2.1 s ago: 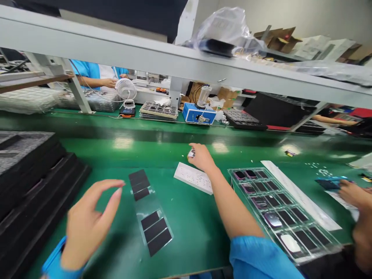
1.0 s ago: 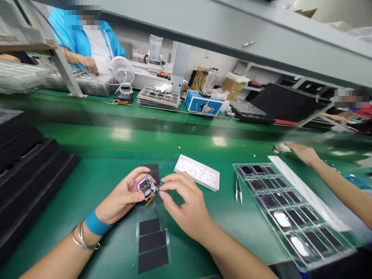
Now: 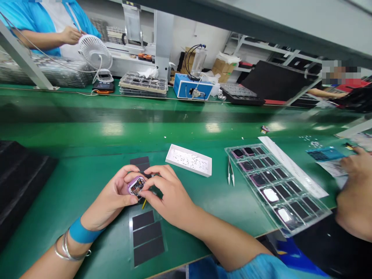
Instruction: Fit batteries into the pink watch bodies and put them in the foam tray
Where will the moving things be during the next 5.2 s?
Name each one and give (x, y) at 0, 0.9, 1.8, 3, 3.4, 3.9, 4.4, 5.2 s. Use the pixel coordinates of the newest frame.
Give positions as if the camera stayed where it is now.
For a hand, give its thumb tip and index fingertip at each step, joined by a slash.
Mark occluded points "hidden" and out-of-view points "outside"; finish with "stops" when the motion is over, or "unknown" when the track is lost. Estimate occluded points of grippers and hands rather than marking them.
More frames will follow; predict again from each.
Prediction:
pink watch body with battery: (137, 186) (137, 186) (129, 177) (142, 194) (142, 192) (130, 177) (130, 176) (136, 186)
left hand: (140, 197)/(139, 170) (138, 194)/(137, 169) (131, 180)/(130, 164) (142, 197)/(148, 180) (150, 187)/(153, 181) (132, 172)/(134, 168) (131, 171)/(133, 167) (144, 178)/(146, 173)
right hand: (142, 192)/(143, 191) (150, 184)/(145, 186) (147, 191)/(145, 182) (148, 184)/(142, 176) (148, 180)/(142, 172) (147, 181)/(143, 181) (144, 178)/(144, 180) (142, 188)/(148, 185)

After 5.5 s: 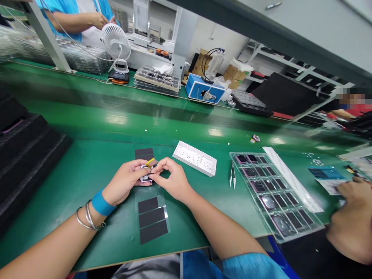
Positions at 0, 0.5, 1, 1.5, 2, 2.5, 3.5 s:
right hand: (151, 176)/(157, 172) (151, 175)/(153, 177) (152, 173)/(155, 163) (157, 166)/(155, 165) (152, 172)/(147, 175) (149, 179)/(147, 163) (150, 174)/(149, 161)

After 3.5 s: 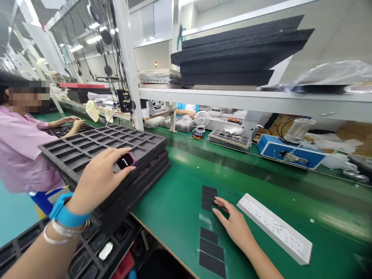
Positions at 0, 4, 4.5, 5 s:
pink watch body with battery: (125, 160) (118, 164) stops
pink watch body with battery: hidden (218, 199) (218, 199) (209, 194)
left hand: (133, 165)/(131, 149) (217, 211)/(223, 197) (217, 211)/(222, 198) (213, 200)/(214, 190)

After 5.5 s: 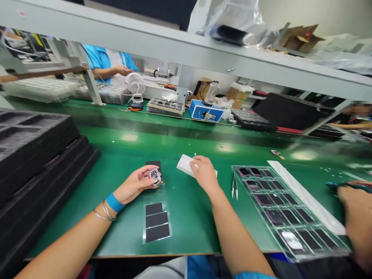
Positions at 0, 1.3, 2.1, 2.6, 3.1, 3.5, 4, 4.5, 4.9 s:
pink watch body with battery: (155, 177) (151, 177) (161, 188) (151, 178) (147, 173) stops
left hand: (155, 179)/(158, 167) (150, 177)/(153, 167) (161, 189)/(166, 178) (156, 174)/(157, 171) (150, 169)/(150, 166) (149, 168)/(150, 166) (150, 169)/(150, 166) stops
right hand: (190, 165)/(188, 166) (160, 188)/(160, 187) (166, 180)/(161, 176) (164, 174)/(161, 172) (157, 182)/(154, 180) (155, 180)/(155, 180) (159, 176)/(158, 177) (156, 180)/(155, 181) (158, 176)/(159, 178)

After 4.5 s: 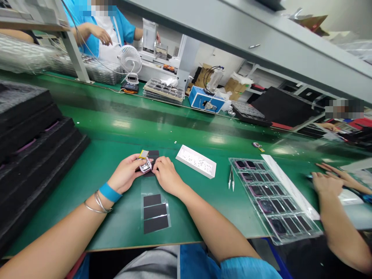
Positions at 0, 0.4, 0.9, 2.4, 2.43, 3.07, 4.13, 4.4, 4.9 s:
pink watch body with battery: (145, 165) (146, 167) (148, 172) (151, 173) (150, 173) (152, 168) (132, 150) (131, 151) hidden
left hand: (149, 160)/(149, 156) (152, 161)/(151, 158) (158, 166)/(157, 162) (159, 169)/(159, 165) (158, 169)/(159, 165) (157, 168)/(160, 158) (140, 154)/(136, 143) (136, 158)/(133, 144) unknown
right hand: (154, 170)/(153, 172) (158, 168)/(159, 170) (154, 173)/(159, 168) (156, 165)/(155, 165) (155, 166)/(154, 166) (153, 174)/(153, 154) (153, 173)/(154, 160) stops

